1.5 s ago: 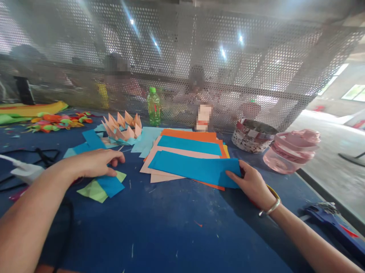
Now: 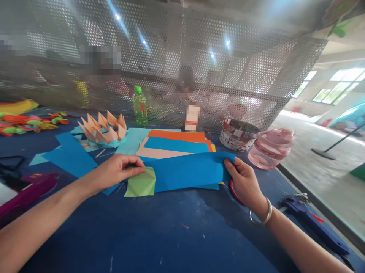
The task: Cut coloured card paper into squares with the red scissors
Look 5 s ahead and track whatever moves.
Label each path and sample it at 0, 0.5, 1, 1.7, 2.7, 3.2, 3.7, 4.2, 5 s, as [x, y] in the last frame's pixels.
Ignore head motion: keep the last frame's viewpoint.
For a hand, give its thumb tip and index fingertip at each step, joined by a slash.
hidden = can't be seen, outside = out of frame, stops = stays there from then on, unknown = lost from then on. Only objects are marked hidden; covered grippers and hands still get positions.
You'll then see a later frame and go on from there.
green paper square: [141, 183] [155, 177] [175, 199] [180, 188] [180, 188] [180, 188] [180, 189] [179, 190] [179, 191]
wide blue card strip: [185, 171] [181, 169] [186, 169] [202, 174] [202, 173] [201, 173] [201, 174] stops
left hand: [146, 169]/[145, 173] [157, 164]/[156, 154] [178, 184]/[176, 181] [180, 193]/[185, 190] [180, 191]/[178, 194] [179, 190]/[176, 195] [178, 190]/[178, 195] [178, 191]/[177, 196] [175, 180]/[180, 182]
right hand: [224, 161]/[218, 160] [209, 167]/[200, 166] [189, 193]/[185, 204] [192, 183]/[195, 192] [191, 182]/[191, 192] [191, 182]/[191, 196] [186, 187]/[191, 198] [185, 187]/[190, 200] [183, 191]/[190, 201]

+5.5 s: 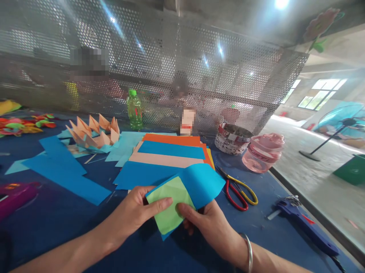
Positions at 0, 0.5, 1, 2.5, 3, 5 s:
green paper square: [169, 205] [167, 206] [163, 198] [162, 198] [156, 190] [150, 189]
wide blue card strip: [196, 185] [194, 185] [189, 178] [189, 179] [183, 172] [175, 169]
red and yellow scissors: [236, 189] [236, 189] [236, 189] [236, 189] [232, 188] [204, 219]
left hand: [176, 197]/[177, 206] [177, 198]/[177, 206] [173, 193]/[170, 201] [172, 190]/[172, 198] [168, 183]/[165, 191] [160, 180]/[167, 173]
right hand: [177, 203]/[183, 211] [175, 204]/[180, 215] [182, 195]/[184, 219] [179, 196]/[183, 222] [233, 182]/[233, 185] [195, 220]/[185, 223]

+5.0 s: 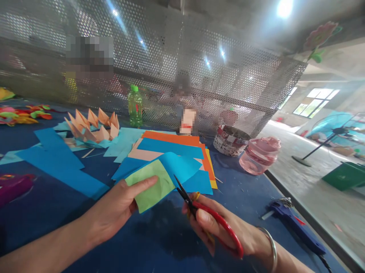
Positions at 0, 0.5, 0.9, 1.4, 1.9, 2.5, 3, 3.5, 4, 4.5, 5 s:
green paper square: [151, 185] [152, 188] [152, 188] [152, 189] [152, 190] [151, 189] [155, 196] [155, 197] [158, 203] stops
wide blue card strip: [176, 167] [177, 168] [177, 168] [177, 168] [177, 169] [177, 168] [182, 174] stops
red and yellow scissors: [205, 215] [203, 216] [203, 218] [201, 218] [198, 218] [196, 220] [196, 219] [194, 220] stops
left hand: [162, 176]/[167, 170] [163, 177]/[169, 170] [163, 177]/[169, 167] [164, 178]/[171, 169] [164, 178]/[170, 172] [164, 178]/[170, 170] [166, 182]/[172, 172] [165, 182]/[172, 172] [168, 194]/[176, 179] [172, 193]/[177, 186] [171, 194]/[179, 188]
right hand: [196, 216]/[184, 220] [192, 222]/[182, 219] [192, 224]/[183, 220] [189, 224]/[183, 220] [184, 221]/[185, 228] [183, 226]/[183, 225] [183, 222]/[182, 224] [182, 225]/[189, 229] [183, 229]/[186, 230] [180, 227]/[191, 228] [181, 223]/[192, 231]

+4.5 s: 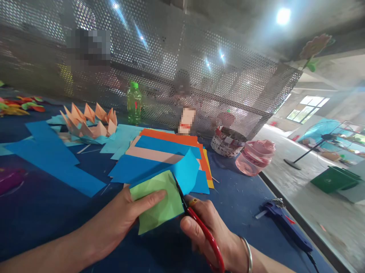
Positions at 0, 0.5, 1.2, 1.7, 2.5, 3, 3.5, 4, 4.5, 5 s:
green paper square: [157, 202] [158, 202] [161, 210] [162, 211] [162, 212] [162, 212] [163, 214] [161, 211] [155, 197] [156, 209]
red and yellow scissors: [196, 219] [196, 219] [199, 218] [198, 216] [199, 216] [200, 215] [203, 216] [205, 211] [226, 189] [226, 193]
left hand: [172, 191]/[176, 184] [171, 192]/[178, 186] [174, 199]/[182, 192] [174, 199]/[185, 192] [175, 199]/[183, 194] [176, 202]/[184, 200] [177, 202]/[185, 200] [175, 199]/[182, 193] [169, 186]/[169, 193] [171, 203]/[172, 196]
right hand: [179, 225]/[189, 226] [180, 220]/[190, 228] [182, 225]/[183, 226] [184, 222]/[187, 228] [184, 225]/[185, 230] [182, 224]/[185, 229] [184, 216]/[192, 228] [187, 208]/[196, 226] [226, 181]/[227, 180] [170, 217]/[180, 225]

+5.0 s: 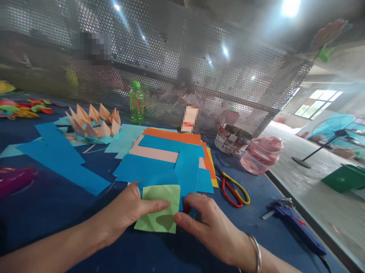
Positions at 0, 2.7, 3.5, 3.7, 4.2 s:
green paper square: [159, 209] [71, 183] stops
wide blue card strip: [187, 176] [193, 171] [190, 174] [187, 175] [184, 176]
blue card square: hidden [146, 170] [155, 175] [152, 177] [146, 181]
left hand: [174, 202]/[175, 195] [151, 172]/[151, 171] [149, 163]/[145, 172] [150, 164]/[147, 171] [151, 166]/[149, 172]
right hand: [174, 216]/[184, 225] [217, 158]/[217, 165] [218, 169]/[217, 171] [215, 171]/[217, 176] [211, 175]/[215, 181]

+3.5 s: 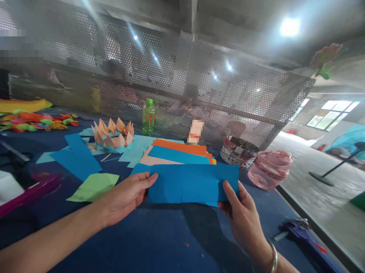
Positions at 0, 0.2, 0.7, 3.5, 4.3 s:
wide blue card strip: [197, 184] [195, 185] [192, 186] [207, 206] [203, 206]
blue card square: [165, 184] [162, 186] [157, 189] [162, 211] [163, 212]
left hand: [160, 173]/[155, 181] [161, 174]/[157, 180] [162, 175]/[160, 180] [173, 191]/[173, 190] [178, 196]/[179, 194]
right hand: [223, 181]/[223, 183] [221, 183]/[223, 189] [217, 187]/[221, 193] [183, 220]/[182, 232] [183, 217]/[182, 233]

